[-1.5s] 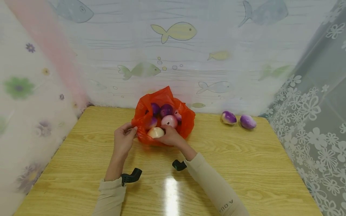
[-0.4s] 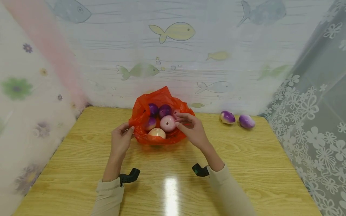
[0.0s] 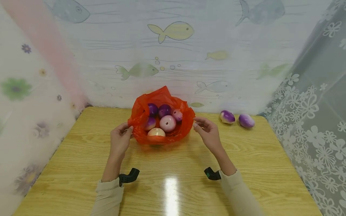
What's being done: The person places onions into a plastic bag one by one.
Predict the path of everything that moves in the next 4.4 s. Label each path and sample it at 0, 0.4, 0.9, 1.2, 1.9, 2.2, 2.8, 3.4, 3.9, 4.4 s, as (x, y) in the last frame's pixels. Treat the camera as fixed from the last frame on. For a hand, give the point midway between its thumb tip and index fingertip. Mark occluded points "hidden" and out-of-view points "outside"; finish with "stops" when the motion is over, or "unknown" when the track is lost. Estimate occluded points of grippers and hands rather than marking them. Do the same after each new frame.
pale purple and white onion: (247, 121) (247, 121) (247, 121) (247, 121) (246, 120) (246, 120) (246, 120) (247, 120) (246, 119) (238, 119)
right hand: (193, 122) (213, 126) (239, 122) (248, 120) (250, 118) (249, 119) (247, 119) (246, 119) (245, 118) (236, 119)

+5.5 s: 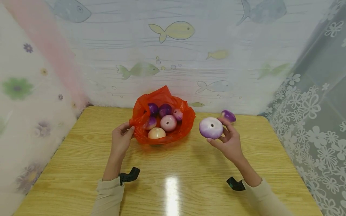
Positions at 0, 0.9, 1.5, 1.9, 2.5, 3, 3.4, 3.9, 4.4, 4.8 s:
pale purple and white onion: (211, 128) (181, 133) (169, 126) (163, 119) (159, 113) stops
right hand: (211, 129) (180, 133) (169, 126) (162, 119) (158, 112) (156, 112) (157, 112) (159, 113) (160, 115) (165, 115)

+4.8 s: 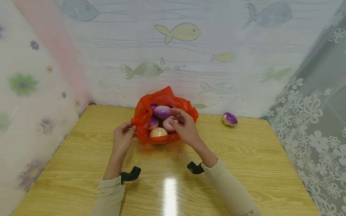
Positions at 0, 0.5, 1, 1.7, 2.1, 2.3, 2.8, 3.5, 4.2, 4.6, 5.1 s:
dark purple and cream onion: (230, 119) (230, 119) (230, 119) (230, 119) (229, 119) (228, 118) (225, 121) (221, 123) (213, 129) (209, 130) (197, 129)
right hand: (168, 115) (198, 109) (222, 112) (238, 117) (231, 117) (228, 117) (225, 119) (222, 123) (214, 127) (210, 128) (197, 128)

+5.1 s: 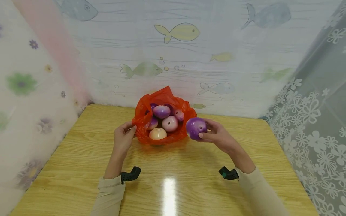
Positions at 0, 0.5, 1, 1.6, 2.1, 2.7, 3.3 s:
dark purple and cream onion: (196, 129) (173, 122) (157, 123) (160, 119) stops
right hand: (196, 128) (173, 120) (157, 119) (159, 116) (162, 114) stops

